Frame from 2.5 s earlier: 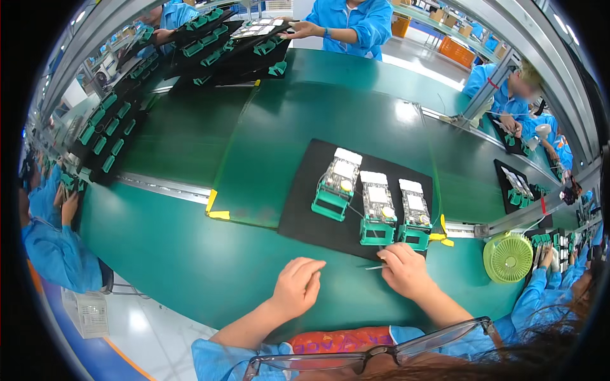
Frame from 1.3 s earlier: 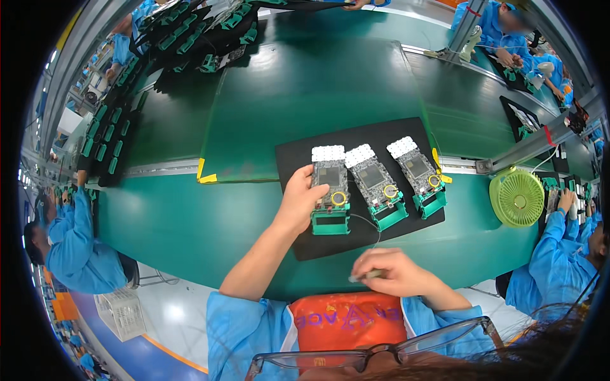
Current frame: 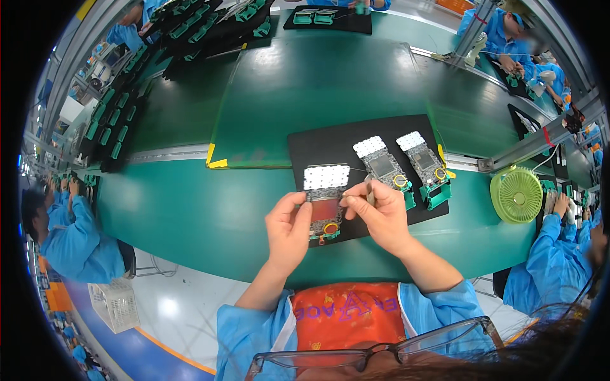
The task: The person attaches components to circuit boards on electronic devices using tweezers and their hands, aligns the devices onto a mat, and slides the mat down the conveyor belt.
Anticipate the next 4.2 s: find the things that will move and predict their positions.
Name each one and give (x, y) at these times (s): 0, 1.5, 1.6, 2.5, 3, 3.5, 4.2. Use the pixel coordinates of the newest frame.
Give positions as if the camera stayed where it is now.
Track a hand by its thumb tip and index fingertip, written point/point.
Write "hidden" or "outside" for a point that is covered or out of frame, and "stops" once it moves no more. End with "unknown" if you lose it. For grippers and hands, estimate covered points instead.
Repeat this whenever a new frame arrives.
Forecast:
circuit board device with green housing: (325, 202) (351, 201) (352, 201) (325, 186) (327, 180) stops
circuit board device with green housing: (383, 169) (383, 169) (383, 169) (383, 169) (388, 175) (384, 172) (377, 194)
metal tweezers: (370, 193) (359, 205) (359, 205) hidden hidden hidden (412, 147)
left hand: (310, 206)/(312, 195) (327, 206)/(331, 202) (329, 207)/(333, 202) (310, 185)/(300, 168) (376, 197)/(358, 169) (361, 175)/(365, 158) (347, 191)/(353, 184)
right hand: (349, 198)/(349, 195) (355, 209)/(365, 201) (355, 209)/(366, 201) (430, 240)/(425, 238) (491, 321)/(484, 308) (508, 310)/(495, 301) (397, 146)/(394, 150)

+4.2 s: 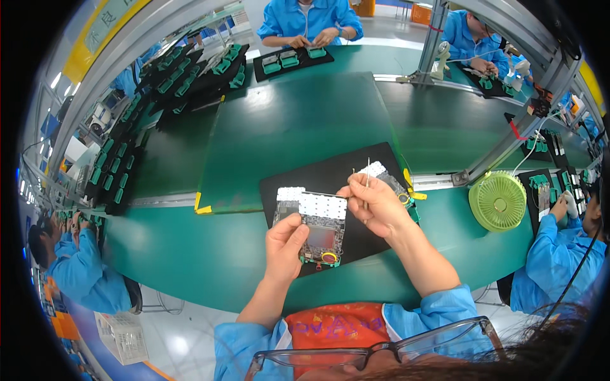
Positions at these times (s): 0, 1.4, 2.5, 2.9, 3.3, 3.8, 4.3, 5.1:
circuit board device with green housing: (322, 229) (334, 214) (334, 220) (336, 219) (345, 210) (351, 211) (261, 226) (261, 226)
circuit board device with green housing: (391, 186) (391, 186) (391, 186) (391, 186) (391, 186) (391, 186) (391, 186) (322, 216)
metal tweezers: (367, 178) (340, 223) (333, 218) (335, 222) (362, 204) (387, 187) (405, 175) (359, 176)
left hand: (305, 227)/(310, 220) (318, 226)/(322, 220) (318, 223)/(320, 218) (316, 222)/(320, 217) (332, 219)/(332, 221) (339, 208)/(343, 210) (345, 236)/(342, 208) (316, 218)/(313, 198)
right hand: (350, 180)/(350, 184) (334, 226)/(337, 223) (336, 222)/(341, 208) (344, 223)/(353, 217) (347, 222)/(362, 221) (361, 208)/(373, 209) (407, 179)/(415, 184) (350, 188)/(354, 187)

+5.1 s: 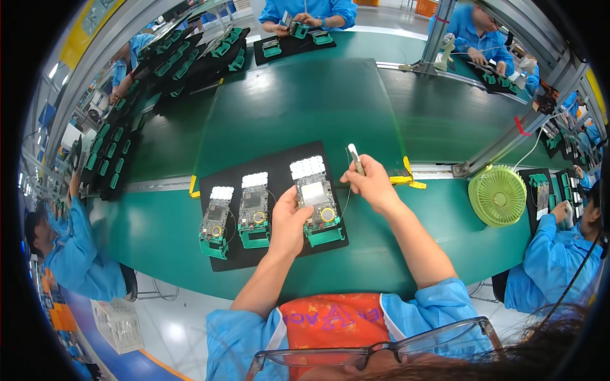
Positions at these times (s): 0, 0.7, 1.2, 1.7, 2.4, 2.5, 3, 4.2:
circuit board device with green housing: (216, 221) (216, 221) (216, 221) (216, 221) (216, 221) (216, 221) (216, 221) (300, 175)
circuit board device with green housing: (254, 209) (254, 209) (254, 209) (254, 209) (254, 209) (254, 209) (254, 209) (346, 155)
circuit board device with green housing: (317, 200) (321, 201) (318, 201) (312, 202) (311, 206) (306, 208) (302, 210) (411, 143)
black mat: (274, 206) (274, 206) (274, 206) (274, 206) (274, 206) (274, 206) (274, 206) (344, 161)
metal tweezers: (356, 161) (334, 200) (332, 206) (325, 200) hidden hidden hidden (283, 267)
left hand: (311, 202)/(309, 183) (313, 206)/(319, 198) (310, 203)/(317, 200) (306, 197)/(315, 204) (317, 200)/(319, 205) (317, 200)/(318, 206) (311, 197)/(313, 201) (279, 198)/(283, 182)
right hand: (347, 173)/(351, 172) (327, 203)/(329, 199) (330, 205)/(329, 200) (335, 204)/(343, 195) (337, 203)/(348, 201) (335, 204)/(346, 202) (333, 203)/(343, 200) (292, 277)/(297, 273)

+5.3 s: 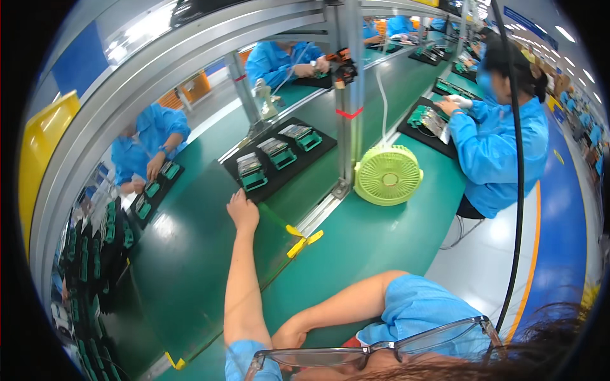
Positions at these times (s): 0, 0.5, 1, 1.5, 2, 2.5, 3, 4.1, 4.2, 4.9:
circuit board device with green housing: (252, 171) (231, 217) stops
circuit board device with green housing: (277, 152) (252, 204) stops
circuit board device with green housing: (302, 136) (275, 189) stops
black mat: (278, 157) (257, 201) stops
metal tweezers: hidden hidden (297, 366) (284, 361) (279, 361) (273, 362) hidden (273, 363) stops
left hand: (250, 200)/(243, 189) (260, 218)/(247, 208) (266, 238)/(251, 227) (237, 262)/(239, 257) unknown
right hand: (282, 368)/(282, 370) (300, 369)/(303, 372) (299, 362)/(303, 363) (290, 358)/(292, 358) (285, 355)/(285, 357) (284, 355)/(284, 356) (277, 360)/(276, 361) (278, 358)/(280, 360) stops

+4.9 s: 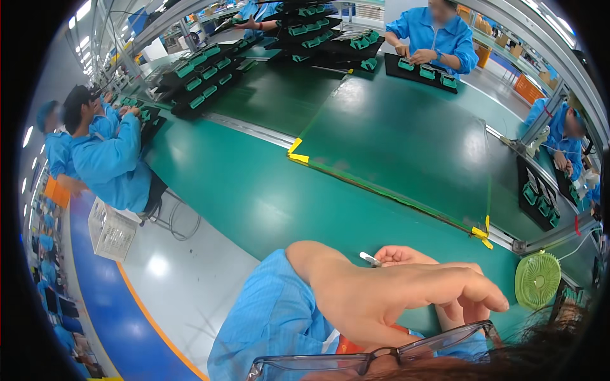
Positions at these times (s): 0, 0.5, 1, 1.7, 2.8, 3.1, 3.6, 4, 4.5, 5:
metal tweezers: (371, 259) (368, 257) hidden hidden (404, 158) (406, 168) (427, 280) (442, 282) (432, 235) (422, 254)
black mat: (421, 74) (421, 74) (421, 74) (421, 74) (415, 140) (412, 143) (409, 212) (413, 227) stops
circuit board device with green housing: (406, 64) (406, 64) (406, 64) (406, 64) (412, 110) (409, 118) (397, 196) (397, 221) (383, 240) (404, 248)
circuit board device with green housing: (427, 71) (427, 71) (427, 71) (427, 71) (420, 132) (420, 141) (427, 218) (442, 224) stops
circuit board device with green housing: (448, 81) (448, 81) (448, 81) (448, 81) (465, 166) (466, 172) (477, 208) stops
left hand: (424, 347)/(491, 304) (437, 331)/(490, 312) (448, 303)/(490, 298) (459, 292)/(474, 290) (370, 211)/(374, 209) (366, 207)/(370, 204) (361, 202)/(361, 186) (399, 215)/(392, 190) (377, 241)/(385, 218) (393, 243)/(400, 236)
right hand: (383, 265)/(375, 265) (387, 268)/(374, 266) (382, 267)/(373, 265) (385, 268)/(377, 265) (395, 176)/(408, 161) (401, 184)/(413, 170) (436, 284)/(436, 277) (453, 285)/(451, 280) (423, 230)/(422, 232) (417, 253)/(418, 252)

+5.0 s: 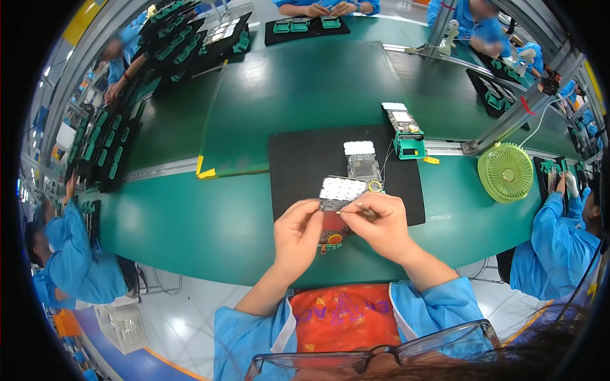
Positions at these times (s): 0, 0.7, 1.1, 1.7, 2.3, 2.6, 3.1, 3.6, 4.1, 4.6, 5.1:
metal tweezers: (353, 211) (350, 220) (350, 221) (348, 224) (346, 218) (348, 220) (383, 180) (407, 150) (424, 128) (422, 135) (381, 171)
circuit board device with green housing: (335, 211) (336, 212) (342, 210) (345, 210) (347, 208) (351, 210) (359, 210) (336, 198) (327, 177) (327, 177) hidden
circuit board device with green housing: (363, 167) (363, 167) (363, 167) (363, 167) (363, 167) (363, 167) (363, 167) (363, 167) (367, 181) (354, 183) (348, 187)
circuit board device with green housing: (404, 130) (404, 130) (404, 130) (404, 130) (404, 130) (404, 130) (404, 130) (404, 130) (400, 133) (398, 147) (394, 147)
left hand: (320, 213)/(324, 203) (328, 221)/(333, 212) (327, 220)/(333, 214) (327, 217)/(331, 215) (323, 214)/(326, 214) (325, 217)/(328, 217) (328, 215)/(326, 222) (303, 193)/(301, 195) (350, 181)/(328, 152) (336, 183)/(317, 155) (324, 197)/(318, 170)
right hand: (346, 213)/(348, 211) (341, 222)/(344, 217) (343, 222)/(345, 218) (343, 223)/(346, 219) (350, 223)/(361, 221) (349, 223)/(364, 219) (344, 225)/(354, 221) (376, 181)/(389, 169) (416, 130)/(415, 131) (411, 146)/(407, 138) (383, 178)/(381, 176)

